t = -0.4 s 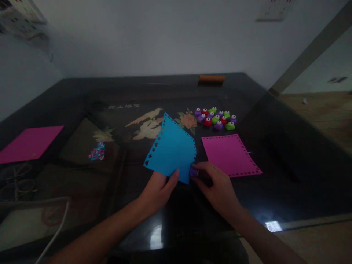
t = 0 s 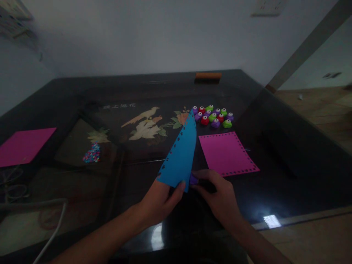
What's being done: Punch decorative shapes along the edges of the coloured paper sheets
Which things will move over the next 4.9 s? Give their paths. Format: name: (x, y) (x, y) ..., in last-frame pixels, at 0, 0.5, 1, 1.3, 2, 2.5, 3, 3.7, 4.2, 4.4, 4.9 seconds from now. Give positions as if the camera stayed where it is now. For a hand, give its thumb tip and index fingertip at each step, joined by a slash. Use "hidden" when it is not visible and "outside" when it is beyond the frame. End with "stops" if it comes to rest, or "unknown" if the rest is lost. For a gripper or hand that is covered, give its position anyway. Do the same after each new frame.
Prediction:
blue paper sheet with punched edges: (180, 156) (181, 151) (161, 141) (155, 128) (157, 131) (172, 139) (194, 153) (239, 149) (234, 152) (232, 153) (231, 152)
small purple craft punch: (194, 179) (190, 181) (191, 178) (198, 171) (198, 122) (201, 124) stops
left hand: (183, 183)/(190, 177) (181, 178)/(181, 188) (159, 163)/(161, 175) (151, 144)/(153, 142) (150, 144)/(151, 138) (161, 149)/(162, 145) (178, 158)/(175, 147) (203, 158)/(210, 157) (205, 165)/(211, 156) stops
right hand: (194, 184)/(192, 176) (194, 185)/(188, 180) (194, 183)/(190, 176) (202, 177)/(199, 166) (199, 125)/(196, 121) (208, 128)/(206, 126) (211, 146)/(210, 139) (253, 144)/(251, 136) (245, 146)/(244, 138) (243, 146)/(243, 139) (242, 146)/(242, 139)

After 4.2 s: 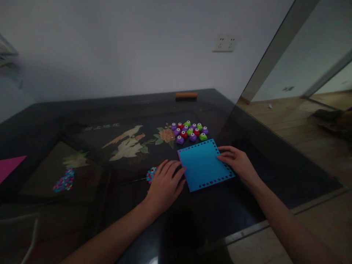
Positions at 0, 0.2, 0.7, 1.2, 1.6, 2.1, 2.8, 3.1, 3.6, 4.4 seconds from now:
left hand: (182, 180)/(187, 170) (183, 181)/(188, 169) (183, 182)/(188, 170) (183, 181)/(187, 170) (184, 181)/(188, 168) (153, 193)/(157, 166) (154, 177)/(157, 162) (159, 217)/(154, 225) (160, 250)/(153, 251) (162, 247)/(153, 247)
right hand: (216, 157)/(217, 149) (216, 156)/(216, 150) (214, 157)/(215, 150) (217, 157)/(217, 151) (218, 157)/(218, 152) (217, 156)/(217, 152) (219, 151)/(217, 149) (176, 222)/(186, 218) outside/(178, 242) (161, 261)/(173, 239)

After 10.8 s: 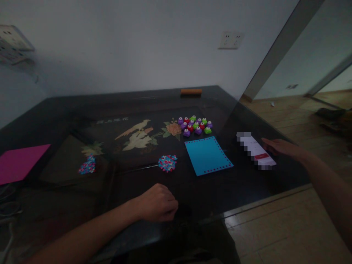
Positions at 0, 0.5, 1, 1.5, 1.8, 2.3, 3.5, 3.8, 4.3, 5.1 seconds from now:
blue paper sheet with punched edges: (207, 155) (207, 155) (207, 155) (207, 155) (207, 155) (208, 156) (208, 152) (209, 151) (209, 152) (193, 142)
left hand: (174, 208)/(170, 212) (174, 208)/(170, 212) (177, 209)/(170, 211) (204, 193)/(211, 185) (202, 194)/(205, 175) (203, 194)/(204, 175) (203, 192)/(204, 175) (203, 192)/(204, 174) (202, 189)/(205, 173) (169, 136)/(168, 126)
right hand: (262, 140)/(265, 151) (267, 142)/(270, 149) (256, 135)/(257, 144) (213, 130)/(214, 133) (208, 140)/(208, 136) (205, 144)/(207, 138) (209, 137)/(210, 133) (213, 141)/(209, 141) (211, 148)/(210, 148) (199, 137)/(196, 132)

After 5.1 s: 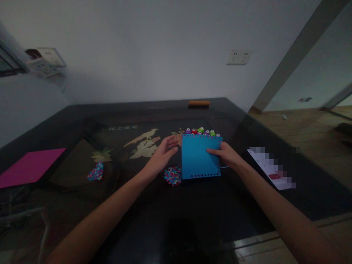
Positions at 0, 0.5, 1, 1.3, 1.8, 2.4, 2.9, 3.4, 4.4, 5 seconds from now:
blue paper sheet with punched edges: (201, 156) (172, 143) (172, 144) (172, 143) (172, 143) (172, 141) (173, 147) (167, 160) (172, 142) (172, 141)
left hand: (177, 148)/(177, 137) (163, 139)/(160, 132) (164, 143)/(161, 137) (164, 143)/(162, 139) (165, 145)/(164, 141) (166, 142)/(164, 139) (156, 133)/(149, 122) (165, 141)/(170, 136) (163, 138)/(160, 135) (164, 139)/(161, 133)
right hand: (207, 150)/(204, 145) (180, 139)/(181, 139) (178, 144)/(180, 137) (178, 143)/(179, 139) (177, 145)/(178, 141) (177, 143)/(178, 141) (177, 146)/(176, 140) (170, 157)/(171, 156) (178, 142)/(180, 132) (184, 135)/(182, 132)

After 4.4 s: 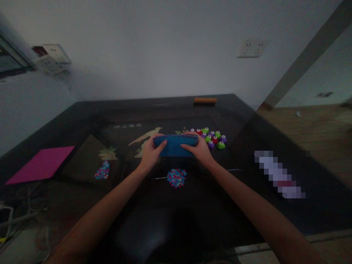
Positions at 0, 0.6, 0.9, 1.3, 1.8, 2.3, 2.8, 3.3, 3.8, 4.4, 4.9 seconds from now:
blue paper sheet with punched edges: (176, 146) (176, 146) (176, 145) (177, 146) (177, 145) (169, 158) (148, 176) (143, 181) (141, 185) stops
left hand: (166, 141)/(164, 137) (168, 141)/(164, 135) (167, 142)/(164, 137) (166, 144)/(165, 139) (167, 145)/(166, 139) (160, 152)/(159, 143) (138, 154)/(140, 146) (136, 162)/(139, 159) (136, 165)/(140, 163) stops
right hand: (182, 145)/(184, 134) (188, 138)/(186, 135) (185, 140)/(187, 130) (185, 139)/(186, 135) (184, 140)/(184, 138) (179, 146)/(178, 136) (159, 157)/(155, 152) (155, 164)/(151, 159) (155, 166)/(150, 163) stops

